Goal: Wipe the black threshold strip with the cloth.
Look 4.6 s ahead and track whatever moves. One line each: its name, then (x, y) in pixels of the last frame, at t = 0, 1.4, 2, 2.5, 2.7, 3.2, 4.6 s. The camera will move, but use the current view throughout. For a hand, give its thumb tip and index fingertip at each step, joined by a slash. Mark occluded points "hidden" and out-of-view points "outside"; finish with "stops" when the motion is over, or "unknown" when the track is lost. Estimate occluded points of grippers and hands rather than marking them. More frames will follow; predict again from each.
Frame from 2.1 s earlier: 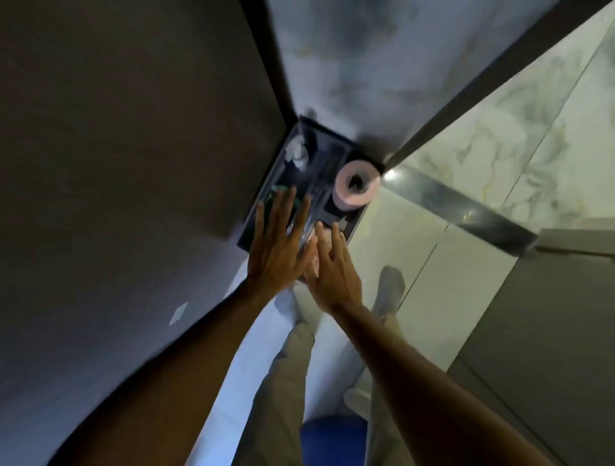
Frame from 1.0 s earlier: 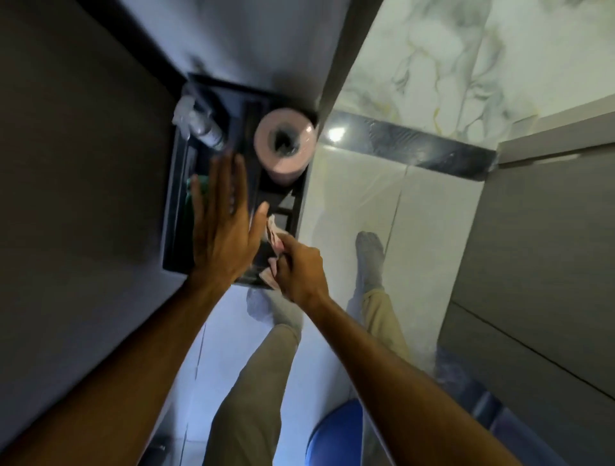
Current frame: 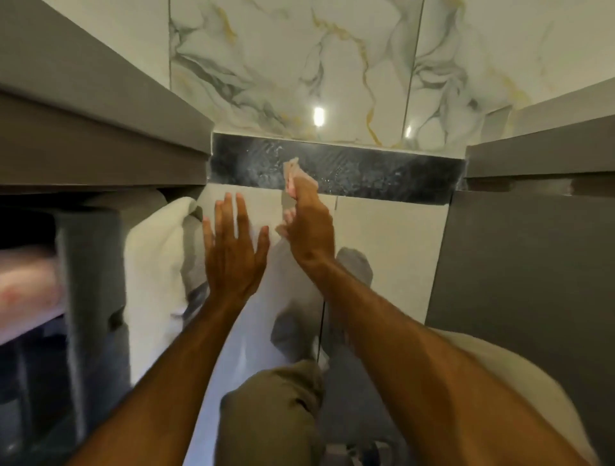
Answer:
pink cloth: (294, 188) (256, 153) (239, 144) (241, 153) (281, 164) (271, 147) (282, 176)
left hand: (264, 224)/(237, 198) (256, 221)/(236, 202) (255, 220)/(235, 201) (255, 220)/(236, 202) (254, 221)/(235, 203) (254, 221)/(235, 202) (267, 223)/(253, 200)
right hand: (279, 203)/(291, 176) (245, 162)/(242, 132) (228, 162)/(224, 132) (233, 167)/(230, 139) (271, 179)/(268, 152) (262, 146)/(268, 125) (282, 196)/(280, 170)

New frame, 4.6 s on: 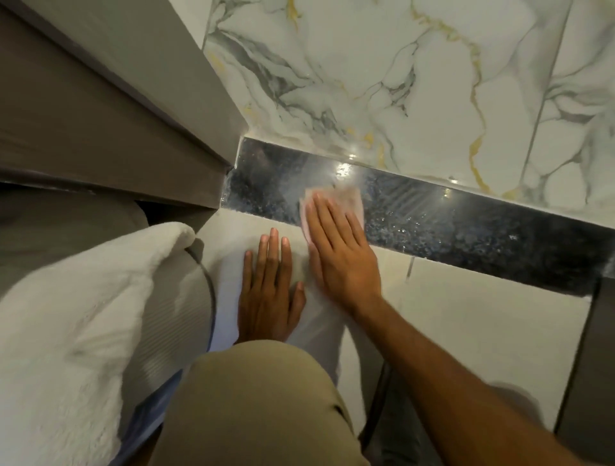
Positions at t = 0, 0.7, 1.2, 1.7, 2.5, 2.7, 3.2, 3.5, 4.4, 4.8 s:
pink cloth: (332, 213) (419, 195) (439, 210) (495, 257) (585, 254) (601, 246) (607, 244) (517, 256) (305, 174) (295, 151)
left hand: (295, 282)/(280, 244) (342, 285)/(332, 243) (357, 287)/(349, 243) (360, 287)/(351, 244) (362, 289)/(352, 244) (363, 288)/(354, 243) (362, 289)/(351, 244) (363, 289)/(351, 244) (286, 301)/(257, 269) (280, 305)/(251, 273)
right hand: (327, 244)/(331, 205) (388, 209)/(413, 172) (414, 232)/(436, 197) (459, 269)/(487, 240) (550, 241)/(604, 245) (577, 234)/outside (578, 233)/outside (485, 262)/(524, 239) (284, 204)/(299, 163) (268, 177)/(290, 134)

